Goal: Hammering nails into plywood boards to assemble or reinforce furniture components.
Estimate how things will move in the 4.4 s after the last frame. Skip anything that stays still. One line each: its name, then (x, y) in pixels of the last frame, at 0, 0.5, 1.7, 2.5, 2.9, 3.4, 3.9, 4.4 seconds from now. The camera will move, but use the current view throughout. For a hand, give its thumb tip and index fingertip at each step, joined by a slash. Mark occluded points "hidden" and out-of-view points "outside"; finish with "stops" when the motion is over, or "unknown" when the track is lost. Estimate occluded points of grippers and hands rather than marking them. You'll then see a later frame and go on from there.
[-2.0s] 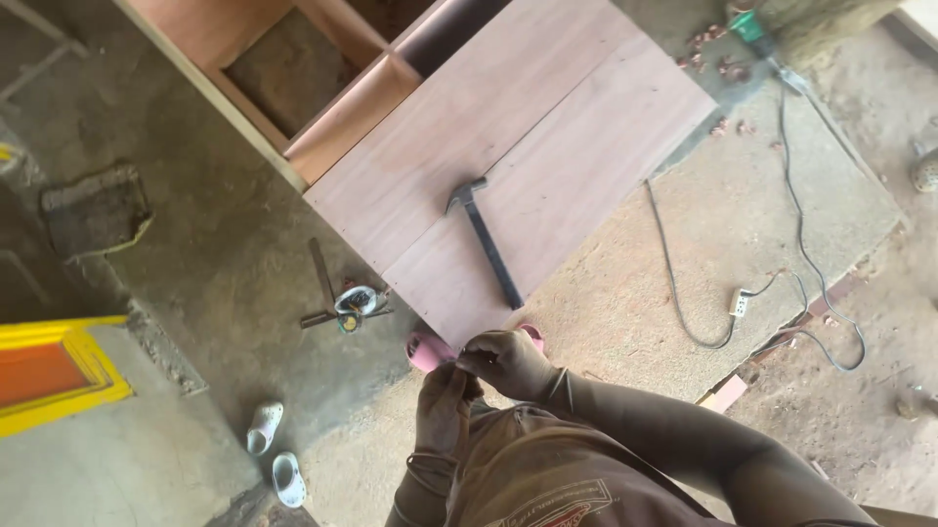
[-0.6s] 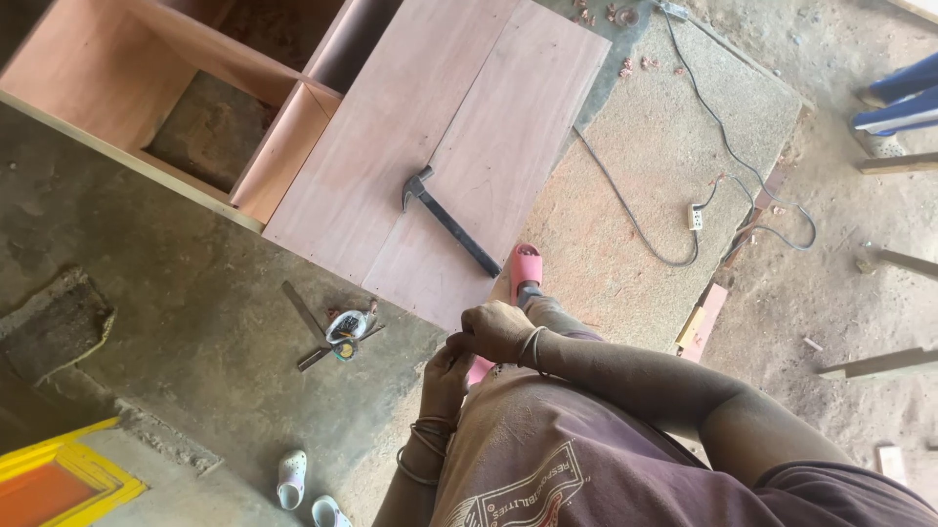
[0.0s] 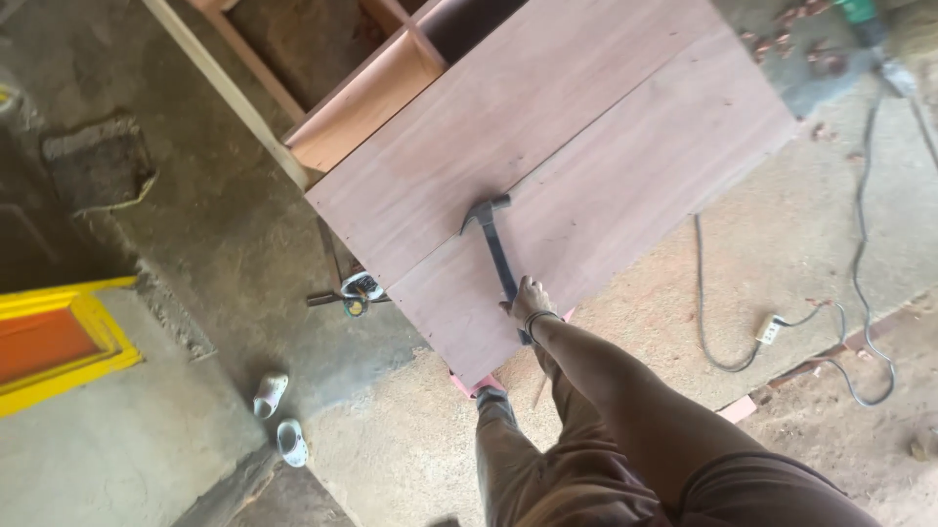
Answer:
black claw hammer: (498, 256) (500, 238) (675, 199) (621, 218) (606, 203) (603, 200) (598, 193) (588, 178)
small metal nail: hidden hidden hidden (438, 113) (444, 117) (415, 86) (421, 81) (423, 84)
right hand: (499, 308)/(524, 287) (519, 287)/(525, 278) (685, 230)/(695, 234) (633, 240)/(633, 242) (613, 224)/(614, 226) (610, 222)/(611, 222) (608, 213)/(606, 215) (595, 200)/(593, 201)

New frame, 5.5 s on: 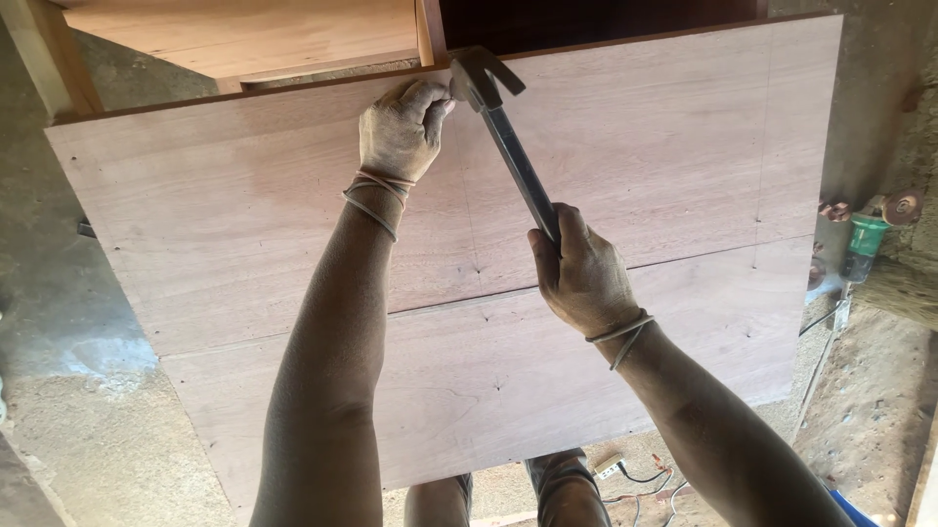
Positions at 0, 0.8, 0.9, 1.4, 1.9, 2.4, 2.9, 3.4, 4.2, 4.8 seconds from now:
black claw hammer: (514, 161) (508, 171) (515, 175) (571, 342) (560, 322) (551, 312) (549, 202) (538, 200) (524, 177) (521, 178)
left hand: (454, 96)/(444, 98) (447, 98)/(441, 103) (446, 98)/(440, 104) (383, 74)/(378, 73) (418, 99)/(389, 87) (435, 116)/(396, 88) (411, 96)/(389, 87) (426, 107)/(392, 87) (405, 96)/(389, 88) (403, 97)/(387, 86)
right hand: (532, 235)/(546, 220) (527, 238)/(539, 231) (530, 240)/(542, 234) (560, 397)/(566, 390) (552, 381)/(560, 375) (547, 369)/(556, 361) (552, 283)/(564, 269) (543, 274)/(556, 261) (538, 251)/(552, 237) (533, 252)/(543, 241)

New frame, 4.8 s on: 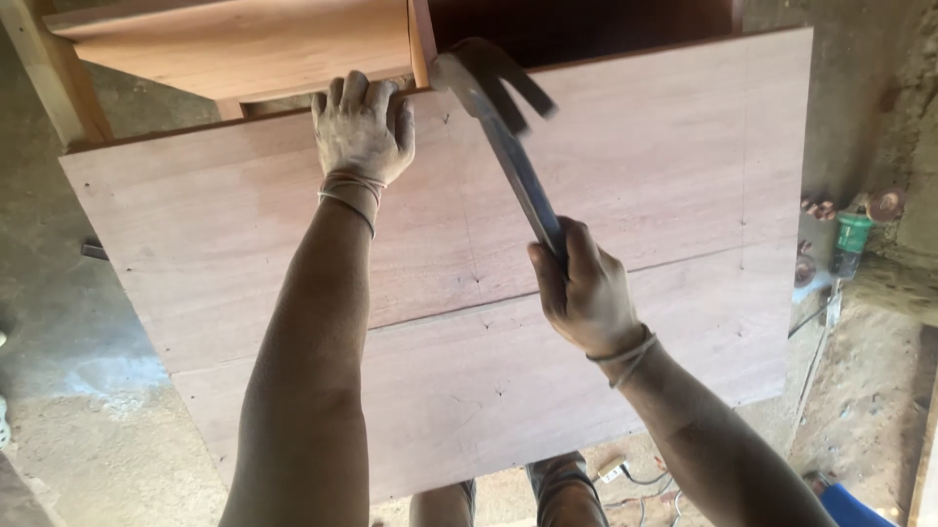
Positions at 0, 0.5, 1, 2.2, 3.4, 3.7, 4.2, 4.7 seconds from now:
black claw hammer: (523, 179) (505, 182) (505, 181) (503, 177) (507, 173) (624, 237) (577, 210) (531, 182)
right hand: (537, 249)/(546, 239) (518, 245)/(530, 240) (524, 244)/(534, 237) (519, 237)/(533, 234) (522, 232)/(535, 231) (558, 264)/(576, 252) (553, 254)/(562, 239) (530, 238)/(543, 230)

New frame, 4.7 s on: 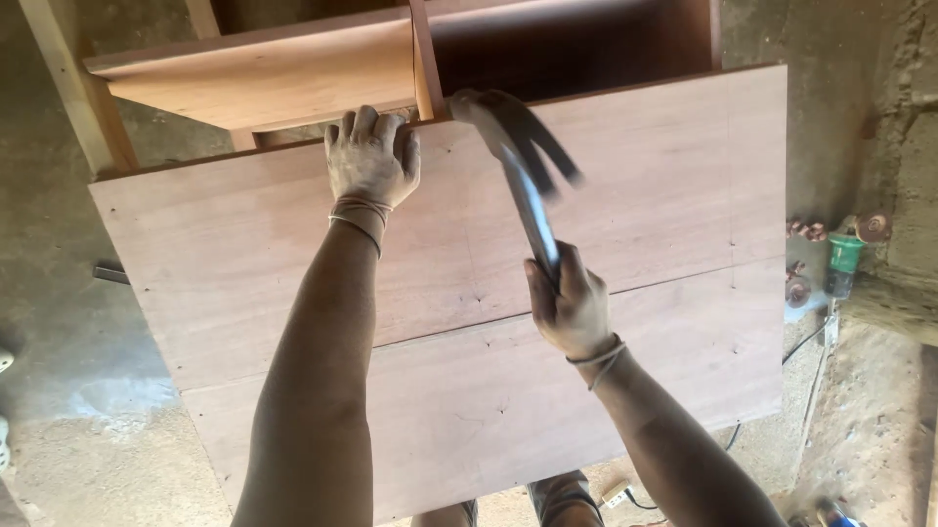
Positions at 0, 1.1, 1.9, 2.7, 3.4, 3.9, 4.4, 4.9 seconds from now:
black claw hammer: (531, 209) (519, 206) (588, 342) (581, 325) stops
left hand: (410, 134)/(398, 127) (408, 134)/(395, 128) (452, 416)/(458, 394) (464, 267)/(465, 267) (473, 218)/(472, 218) stops
right hand: (531, 261)/(543, 254) (516, 250)/(529, 247) (607, 376)/(624, 365) (599, 364)/(617, 351) stops

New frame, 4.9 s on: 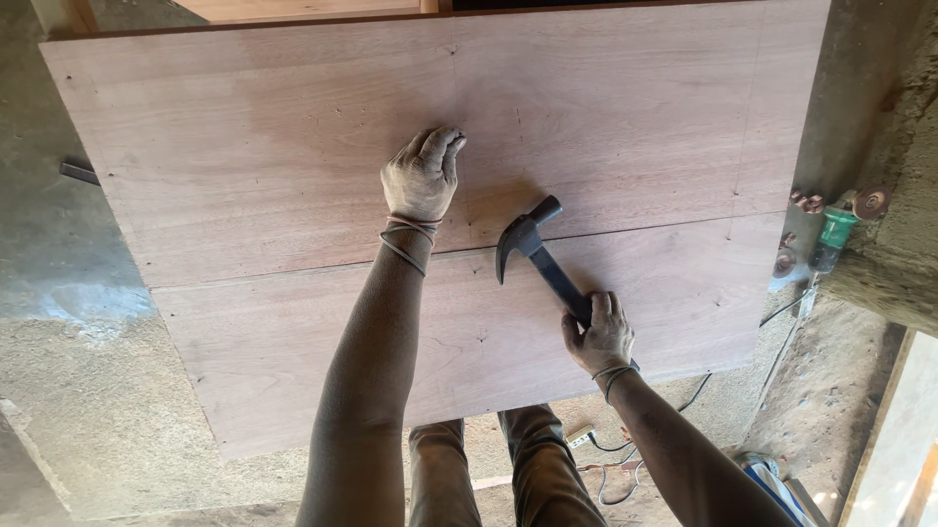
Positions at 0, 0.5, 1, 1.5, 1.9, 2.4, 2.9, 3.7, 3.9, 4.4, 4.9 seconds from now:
black claw hammer: (553, 274) (553, 276) (553, 275) (556, 269) (540, 231) (517, 212) (519, 213) (547, 238) (565, 266) (546, 271) (533, 245)
left hand: (460, 136)/(455, 136) (460, 138)/(457, 140) (461, 138)/(458, 140) (458, 141)/(454, 139) (458, 145)/(455, 146) (460, 144)/(455, 146) (460, 146)/(456, 148) (463, 148)/(454, 132) (456, 164)/(448, 138) stops
right hand: (567, 312)/(587, 301) (567, 313)/(589, 304) (567, 313)/(589, 304) (566, 313)/(578, 306) (551, 288)/(559, 272) (532, 271)/(541, 266) (531, 271)/(541, 267) (551, 294)/(557, 289) (564, 321)/(571, 314) (547, 325)/(557, 318) (533, 302)/(545, 291)

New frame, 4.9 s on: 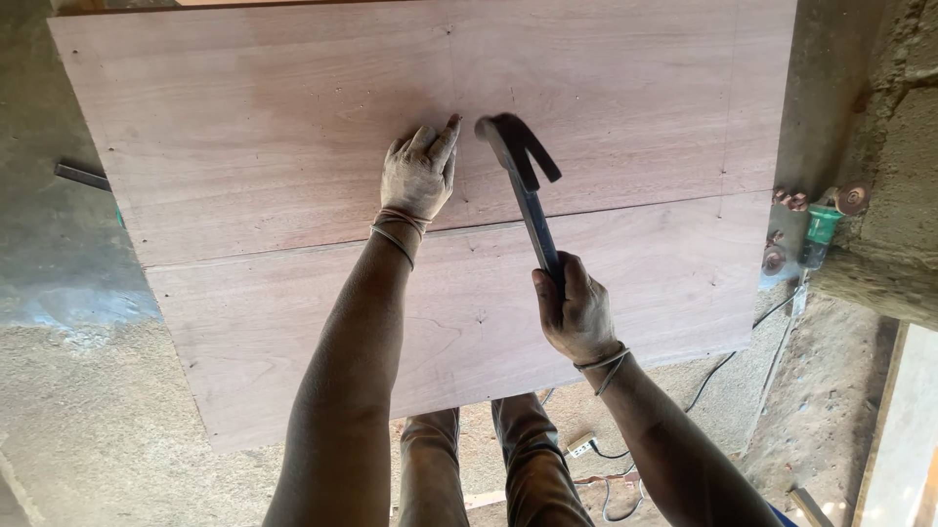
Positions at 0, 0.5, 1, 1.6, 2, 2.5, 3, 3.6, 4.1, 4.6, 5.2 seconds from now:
black claw hammer: (533, 217) (508, 181) (549, 182) (514, 178) (513, 183) (555, 213) (530, 194) (523, 191) (508, 185) stops
left hand: (452, 147)/(458, 117) (453, 143)/(457, 122) (472, 131)/(441, 106) (465, 121)/(427, 102) (464, 123)/(429, 103) (438, 159)/(421, 141) (434, 165)/(427, 152) (432, 166)/(426, 157) stops
right hand: (537, 273)/(547, 261) (518, 243)/(529, 244) (548, 249)/(550, 241) (525, 238)/(537, 234) (526, 241)/(539, 238) (553, 261)/(567, 250) (537, 249)/(547, 242) (530, 246)/(539, 242) (517, 233)/(529, 237) (513, 238)/(522, 238) (509, 237)/(518, 241)

